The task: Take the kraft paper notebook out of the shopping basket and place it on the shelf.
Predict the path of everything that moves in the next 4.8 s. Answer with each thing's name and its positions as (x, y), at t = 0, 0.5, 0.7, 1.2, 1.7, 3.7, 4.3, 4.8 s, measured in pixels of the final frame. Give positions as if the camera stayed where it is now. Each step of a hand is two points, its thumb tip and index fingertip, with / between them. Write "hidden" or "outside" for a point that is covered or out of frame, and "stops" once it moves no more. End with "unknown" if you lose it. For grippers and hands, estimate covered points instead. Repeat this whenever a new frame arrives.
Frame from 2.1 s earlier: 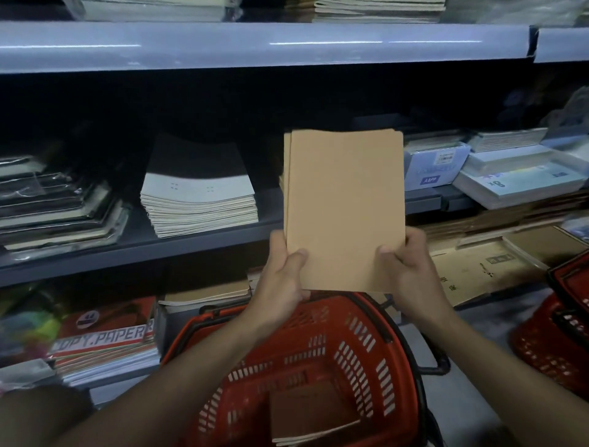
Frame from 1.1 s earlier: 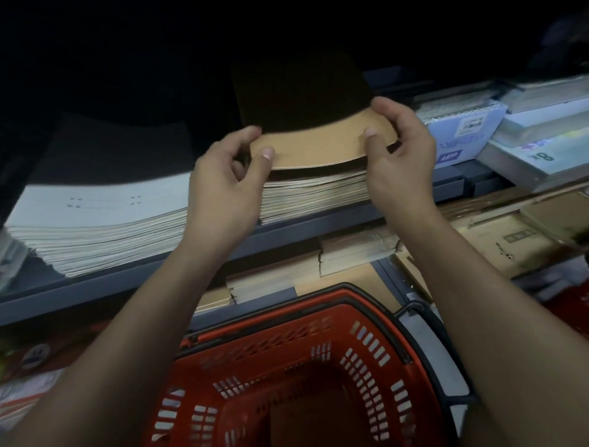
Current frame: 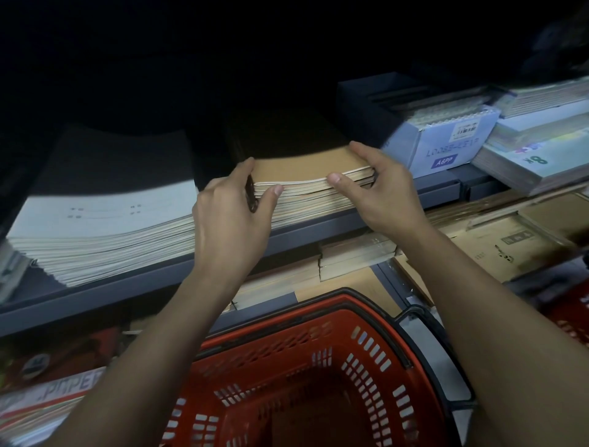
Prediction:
kraft notebooks with long printed title: (316, 424) (316, 424) (316, 424) (316, 424) (316, 424) (319, 431) (322, 398) (343, 372)
left hand: (276, 179)/(246, 154) (273, 184)/(251, 161) (273, 192)/(241, 156) (260, 242)/(231, 187) (241, 329)/(219, 268) outside outside outside
right hand: (333, 174)/(353, 142) (335, 174)/(354, 142) (334, 179)/(364, 140) (353, 213)/(386, 164) (355, 300)/(379, 235) outside/(366, 439) (361, 423)/(360, 427) (411, 424)/(408, 410)

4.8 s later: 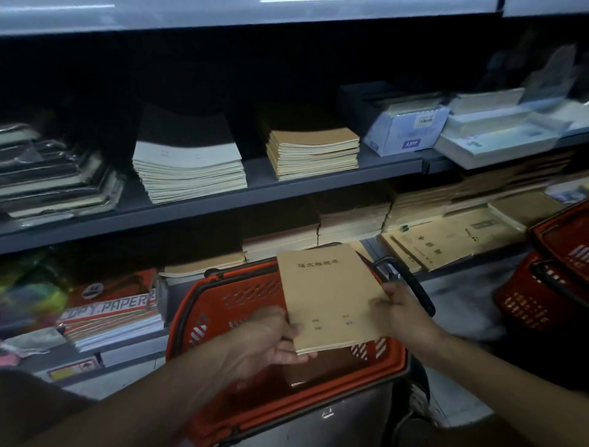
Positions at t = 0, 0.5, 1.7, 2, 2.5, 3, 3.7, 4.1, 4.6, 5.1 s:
kraft notebooks with long printed title: (331, 297) (361, 252) (307, 97) (307, 97) (303, 121) stops
left hand: (303, 332)/(306, 326) (326, 294)/(315, 283) (276, 136)/(263, 111) (272, 113)/(270, 102) (296, 131)/(274, 129) (299, 133)/(277, 113) (297, 136)/(275, 117) (295, 137)/(273, 117) (291, 156)/(270, 119) (280, 192)/(262, 150)
right hand: (373, 301)/(372, 297) (412, 271)/(412, 255) (356, 133)/(364, 103) (348, 113)/(351, 97) (342, 124)/(348, 120) (327, 136)/(345, 120) (326, 139)/(343, 125) (325, 140)/(344, 123) (332, 150)/(361, 121) (334, 174)/(358, 144)

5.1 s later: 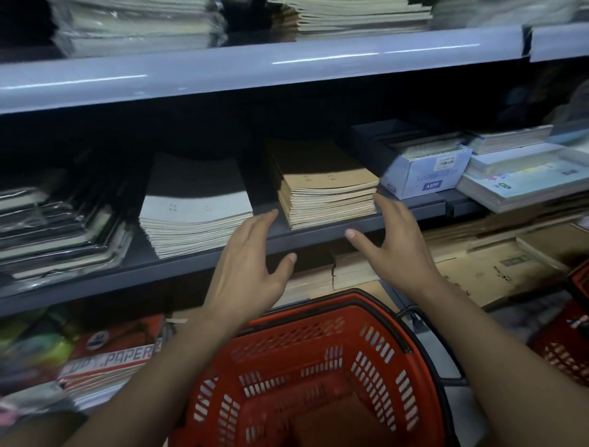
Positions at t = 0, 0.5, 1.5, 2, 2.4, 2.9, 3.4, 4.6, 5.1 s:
kraft notebooks with short printed title: (339, 423) (339, 423) (339, 434) (335, 440) (328, 429) (334, 391) (340, 364) (342, 231) (322, 159)
left hand: (294, 252)/(274, 206) (299, 289)/(282, 242) (295, 422)/(288, 423) unknown
right hand: (352, 229)/(377, 193) (340, 273)/(359, 230) (354, 399)/(360, 390) (363, 436)/(365, 432) (360, 442)/(359, 431) (357, 392)/(364, 408) (381, 384)/(382, 389) (396, 282)/(387, 252) (373, 193)/(386, 154)

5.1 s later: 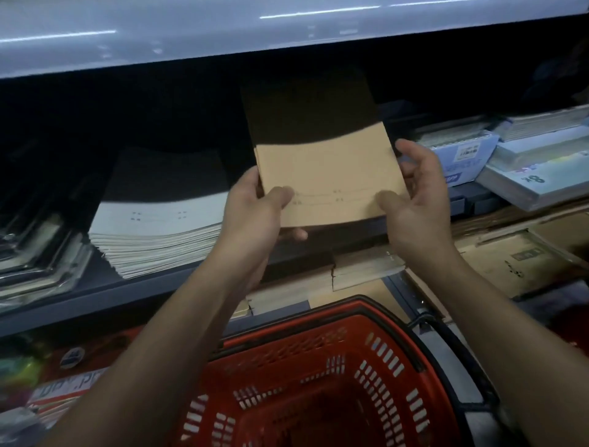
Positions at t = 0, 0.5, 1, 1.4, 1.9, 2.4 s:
left hand: (286, 188)/(286, 168) (294, 148)/(290, 154) (320, 180)/(279, 158) (320, 180)/(285, 159) (313, 185)/(280, 154) (297, 219)/(277, 171)
right hand: (383, 195)/(400, 145) (372, 150)/(370, 136) (363, 164)/(364, 157) (343, 182)/(364, 156) (346, 181)/(369, 152) (359, 195)/(388, 159)

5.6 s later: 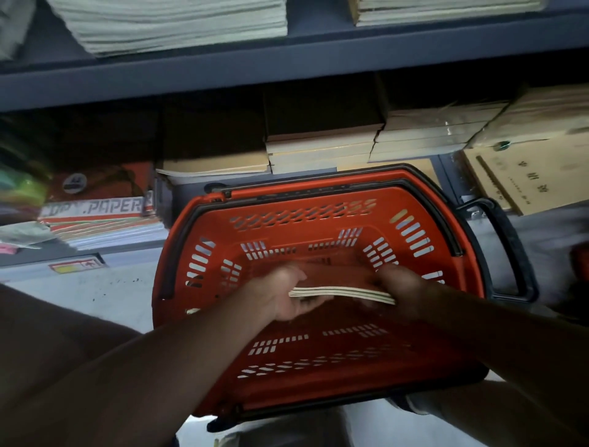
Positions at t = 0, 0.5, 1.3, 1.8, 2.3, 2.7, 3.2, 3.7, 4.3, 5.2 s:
kraft chemistry notebooks: (341, 282) (354, 285) (466, 254) (547, 2) outside outside outside outside outside outside
left hand: (308, 280)/(315, 283) (315, 287)/(323, 280) (367, 286)/(393, 245) (383, 117)/(420, 25) outside outside outside outside outside outside
right hand: (373, 280)/(365, 286) (388, 286)/(380, 280) (540, 336)/(551, 258) outside outside outside outside outside outside (338, 200)/(336, 127)

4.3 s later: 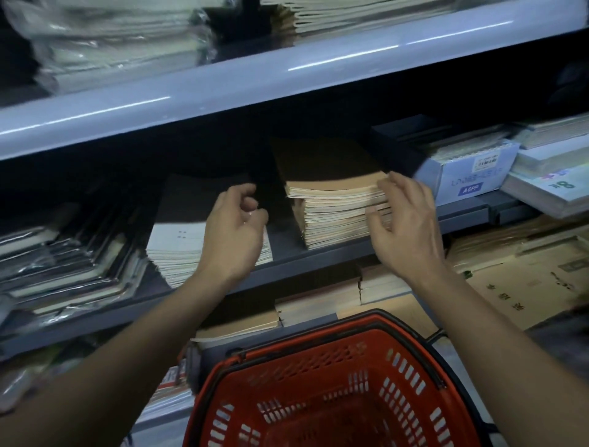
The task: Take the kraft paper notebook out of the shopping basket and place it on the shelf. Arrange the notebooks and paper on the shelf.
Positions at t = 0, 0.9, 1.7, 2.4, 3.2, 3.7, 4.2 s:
stack of plastic-wrapped black notebooks: (64, 263) (64, 263) (84, 262) (99, 259) (113, 256) (107, 259) (93, 261)
left hand: (260, 209)/(256, 189) (81, 349)/(86, 308) outside outside/(5, 235) outside/(23, 233) outside/(37, 239) outside/(0, 256)
right hand: (373, 208)/(381, 185) (297, 360)/(297, 313) (72, 235)/(119, 229) (46, 203)/(92, 211) (114, 210)/(74, 236) (92, 219)/(107, 225) (86, 226)/(115, 231)

